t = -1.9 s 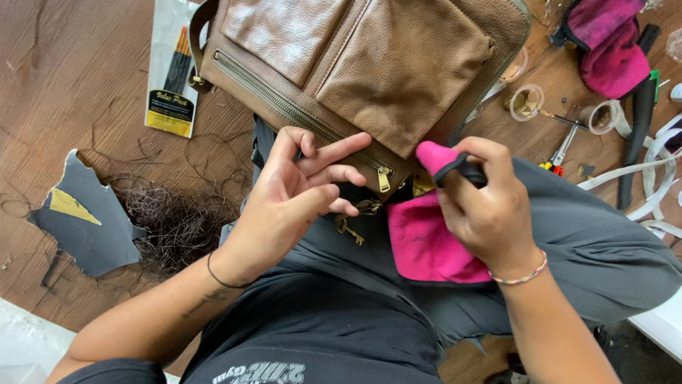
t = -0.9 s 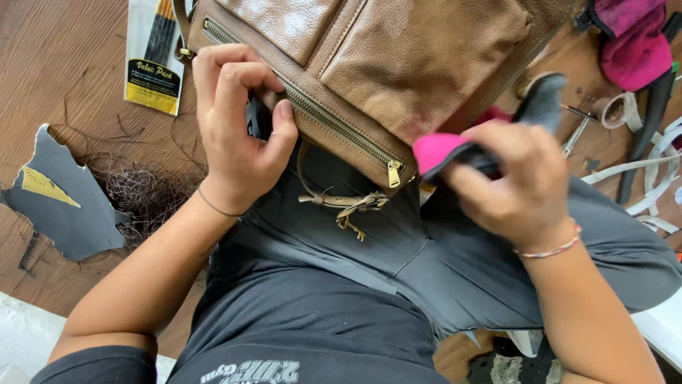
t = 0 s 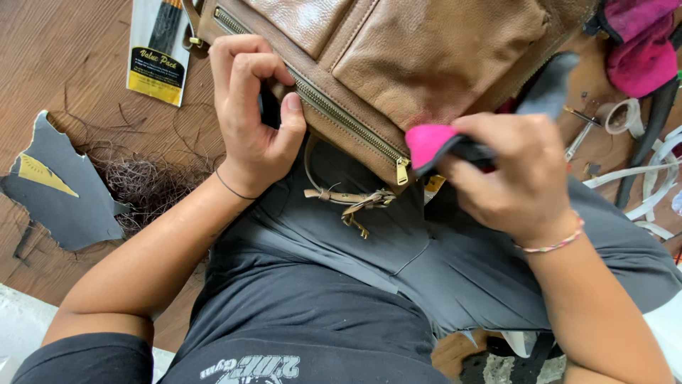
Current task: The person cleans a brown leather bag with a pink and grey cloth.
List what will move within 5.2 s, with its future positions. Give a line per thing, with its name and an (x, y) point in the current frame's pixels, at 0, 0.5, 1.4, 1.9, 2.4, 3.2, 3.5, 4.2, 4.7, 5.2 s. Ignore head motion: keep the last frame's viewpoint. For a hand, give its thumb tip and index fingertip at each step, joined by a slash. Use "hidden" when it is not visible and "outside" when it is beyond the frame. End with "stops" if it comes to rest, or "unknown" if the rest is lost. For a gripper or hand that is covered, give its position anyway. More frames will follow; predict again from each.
brown leather bag: (389, 48) (381, 43) (368, 19) (358, 16) (360, 11) (364, 12) (364, 18) (379, 24) (381, 16) (376, 21)
pink and grey cloth: (458, 147) (479, 99) (430, 67) outside outside outside outside (447, 122) (452, 76) (486, 80)
right hand: (445, 152)/(463, 127) (475, 111)/(460, 94) (396, 81)/(381, 85) (470, 5)/outside outside (453, 26)/(431, 32) (467, 10)/(438, 9) (438, 126)/(441, 143) (454, 98)/(423, 79) (493, 101)/(480, 99)

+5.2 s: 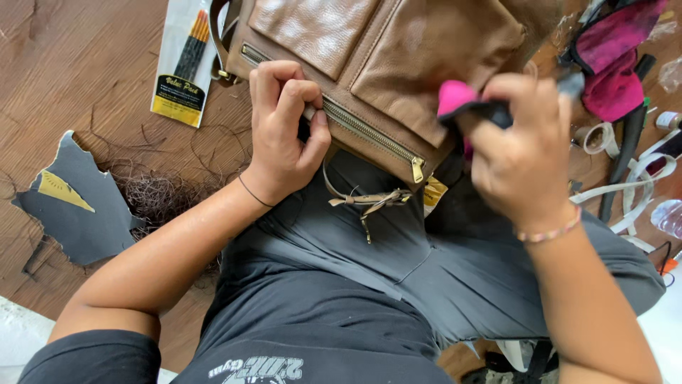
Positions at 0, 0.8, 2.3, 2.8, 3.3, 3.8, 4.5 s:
brown leather bag: (386, 59) (390, 62) (390, 195) (368, 178) (361, 166) (357, 169) (388, 158)
pink and grey cloth: (477, 107) (458, 134) (496, 308) (379, 204) (342, 242) (338, 230) (439, 208)
left hand: (314, 113)/(313, 105) (315, 113)/(315, 106) (331, 147)/(374, 180) (329, 155)/(367, 206) (322, 150)/(371, 205) (319, 147)/(364, 204) (315, 136)/(352, 177)
right hand: (484, 124)/(473, 122) (463, 150)/(441, 140) (455, 336)/(492, 289) (376, 231)/(380, 204) (333, 268)/(336, 252) (336, 246)/(333, 233) (343, 231)/(339, 235)

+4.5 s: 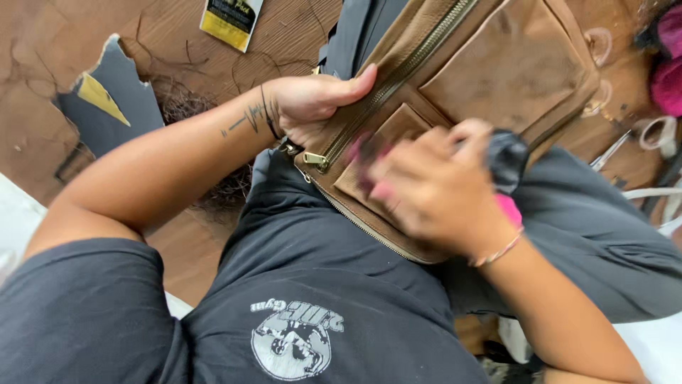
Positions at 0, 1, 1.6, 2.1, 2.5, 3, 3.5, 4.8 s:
brown leather bag: (448, 112) (464, 58) (476, 53) (474, 51) (469, 48) (477, 39) (480, 43) (468, 54)
pink and grey cloth: (496, 176) hidden (471, 158) (451, 160) (457, 158) (450, 133) (551, 213) (448, 129)
left hand: (371, 73)/(401, 128) (353, 45)/(415, 97) (410, 75)/(461, 79) (405, 80)/(458, 82) (397, 79)/(454, 87) (397, 81)/(456, 96) (402, 72)/(468, 78) (399, 79)/(412, 94)

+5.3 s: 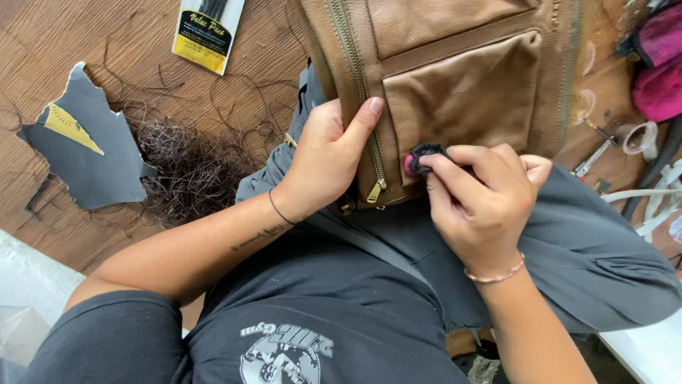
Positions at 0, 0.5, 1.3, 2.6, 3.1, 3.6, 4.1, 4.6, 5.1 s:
brown leather bag: (442, 75) (440, 67) (453, 65) (442, 56) (436, 42) (421, 45) (414, 45) (399, 47) (405, 40)
pink and grey cloth: (426, 160) (410, 133) (407, 145) (402, 167) (460, 121) (433, 107) (396, 104) (445, 31) (489, 13)
left hand: (376, 98)/(381, 121) (374, 98)/(382, 115) (377, 94)/(392, 103) (368, 88)/(394, 90) (368, 95)/(391, 103) (360, 104)/(382, 105) (363, 105)/(384, 107) (366, 101)/(385, 96) (367, 98)/(388, 96)
right hand: (439, 145)/(425, 149) (433, 124)/(414, 130) (412, 124)/(406, 134) (428, 167)/(416, 164) (456, 123)/(447, 123) (440, 112)/(423, 116) (423, 94)/(410, 96) (450, 35)/(448, 37) outside/(473, 7)

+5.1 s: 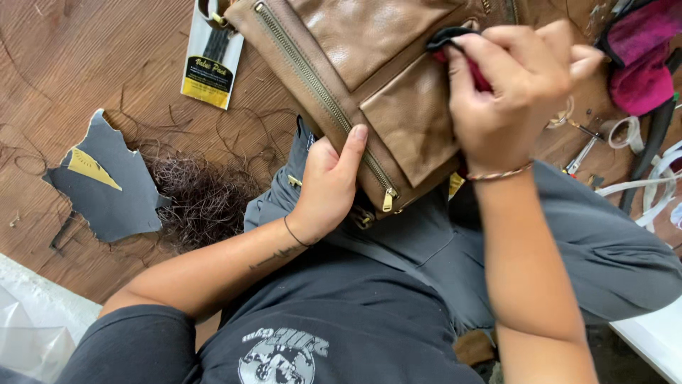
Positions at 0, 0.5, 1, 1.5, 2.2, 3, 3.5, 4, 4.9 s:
brown leather bag: (389, 75) (384, 76) (384, 68) (382, 72) (412, 101) (402, 92) (401, 94) (406, 98) (407, 80)
pink and grey cloth: (456, 51) (521, 114) (442, 61) (463, 64) (595, 255) (404, 123) (477, 184) (483, 176) (504, 165)
left hand: (360, 127)/(378, 123) (360, 130)/(376, 135) (361, 130)/(378, 129) (360, 131)/(378, 126) (320, 131)/(354, 140) (345, 118)/(376, 116) (343, 109)/(374, 113) (345, 106)/(375, 114) (331, 95)/(373, 105)
right hand: (444, 41)/(443, 48) (408, 86)/(398, 97) (439, 72)/(442, 78) (454, 71)/(457, 77) outside (400, 135)/(399, 117) (368, 148)/(359, 147) (362, 167)/(357, 170) (399, 99)/(386, 95)

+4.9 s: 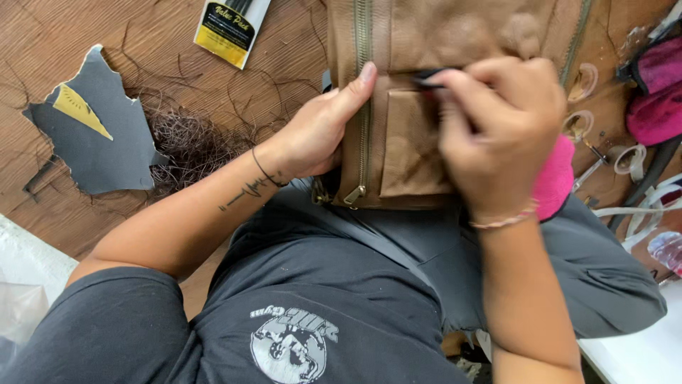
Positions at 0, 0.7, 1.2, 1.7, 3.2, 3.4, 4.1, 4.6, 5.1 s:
brown leather bag: (453, 69) (453, 89) (446, 93) (444, 87) (440, 80) (434, 75) (427, 75) (424, 82) (441, 84)
pink and grey cloth: (546, 176) (488, 99) (564, 163) (561, 166) (583, 167) (561, 173) (569, 166) (513, 139) (574, 175)
left hand: (372, 72)/(407, 91) (390, 110)/(439, 122) (381, 110)/(426, 123) (381, 112)/(425, 119) (381, 113)/(420, 115) (380, 111)/(425, 123) (377, 111)/(419, 116) (379, 108)/(421, 115) (378, 109)/(425, 117)
right hand: (445, 89)/(432, 82) (491, 102)/(477, 102) (434, 125)/(420, 129) (436, 126)/(420, 128) (470, 116)/(453, 117) (454, 134)/(428, 131) (471, 124)/(455, 124) (521, 119)/(498, 118) (473, 137)/(461, 141)

